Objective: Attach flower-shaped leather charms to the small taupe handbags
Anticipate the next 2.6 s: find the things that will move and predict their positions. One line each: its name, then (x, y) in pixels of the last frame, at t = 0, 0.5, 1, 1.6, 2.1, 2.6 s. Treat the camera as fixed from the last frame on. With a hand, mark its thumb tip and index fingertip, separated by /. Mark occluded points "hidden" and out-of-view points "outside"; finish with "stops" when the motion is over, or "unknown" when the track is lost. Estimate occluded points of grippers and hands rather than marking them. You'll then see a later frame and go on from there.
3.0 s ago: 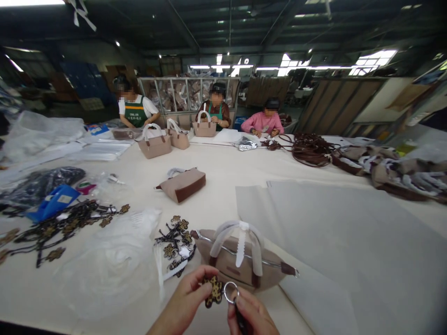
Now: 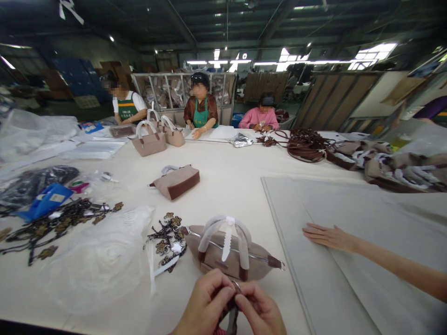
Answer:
small taupe handbag with wrapped handles: (230, 253) (230, 253) (230, 253) (236, 240) (240, 246) (233, 249)
flower-shaped leather charm with ring and cord: (232, 315) (231, 307) (240, 318) (249, 306) (250, 286) (251, 277)
left hand: (235, 290)/(232, 296) (232, 289)/(229, 300) (245, 299)/(237, 304) (250, 257)/(250, 244) (255, 243)/(252, 242) (250, 245)/(249, 244)
right hand: (236, 297)/(233, 299) (236, 304)/(232, 289) (246, 311)/(243, 311) (250, 292)/(250, 293) (252, 270)/(251, 275) (258, 265)/(256, 267)

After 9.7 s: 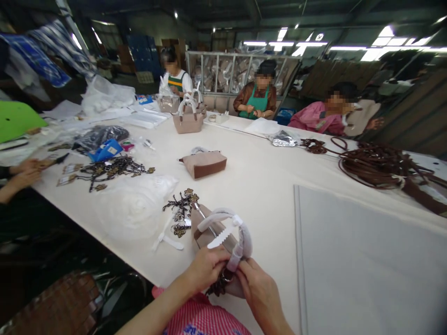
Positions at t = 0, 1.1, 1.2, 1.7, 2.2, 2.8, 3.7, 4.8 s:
small taupe handbag with wrapped handles: (220, 248) (223, 253) stops
flower-shaped leather charm with ring and cord: (221, 283) (224, 280) (224, 280) (221, 294) (219, 290) stops
left hand: (224, 265)/(236, 269) (223, 289)/(222, 277) (222, 291)/(221, 279) (217, 299)/(217, 289) (219, 303)/(215, 290) (214, 296)/(216, 289) (217, 279)/(220, 279) (219, 285)/(218, 280)
right hand: (240, 267)/(233, 268) (254, 308)/(251, 312) (252, 308)/(251, 313) (251, 307)/(250, 314) (247, 305)/(248, 313) (245, 304)/(246, 313) (240, 303)/(243, 312) (239, 302)/(242, 314)

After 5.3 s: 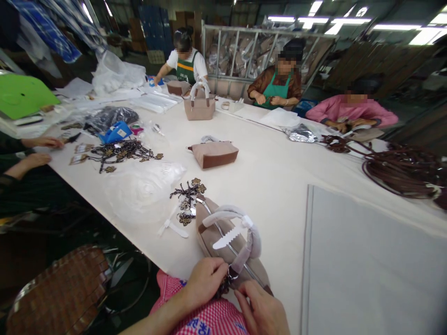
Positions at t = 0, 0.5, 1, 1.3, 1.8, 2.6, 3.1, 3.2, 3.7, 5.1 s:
small taupe handbag with wrapped handles: (230, 247) (230, 248) (230, 245) (228, 244) (220, 249) (222, 251) (221, 244) (221, 241) (223, 240) (222, 245)
flower-shaped leather charm with ring and cord: (226, 282) (225, 277) (230, 281) (237, 279) (228, 285) (227, 285) (229, 284) (231, 280) (233, 277) (239, 285)
left hand: (229, 266)/(221, 282) (219, 259)/(217, 275) (223, 260)/(217, 274) (224, 266)/(219, 275) (225, 268)/(228, 265) (223, 265)/(225, 270) (227, 274)/(229, 278) (226, 269)/(226, 270) (224, 272)/(228, 270) (237, 270)/(230, 273)
right hand: (239, 293)/(240, 300) (261, 287)/(263, 296) (243, 266)/(239, 267) (253, 263)/(250, 266) (237, 265)/(236, 269) (252, 269)/(250, 274) (235, 272)/(229, 267) (239, 269)/(232, 267) (244, 261)/(239, 261) (241, 267)/(237, 271)

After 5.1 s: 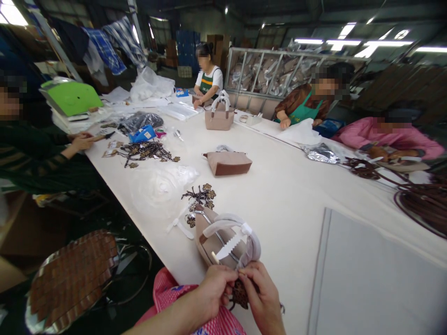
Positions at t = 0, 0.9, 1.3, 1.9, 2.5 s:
left hand: (239, 278)/(231, 279) (234, 285)/(234, 280) (238, 279)/(244, 282) (242, 269)/(240, 283) (240, 272)/(236, 288)
right hand: (243, 275)/(238, 278) (241, 276)/(234, 279) (249, 272)/(247, 278) (245, 270)/(241, 268) (245, 272)/(239, 279)

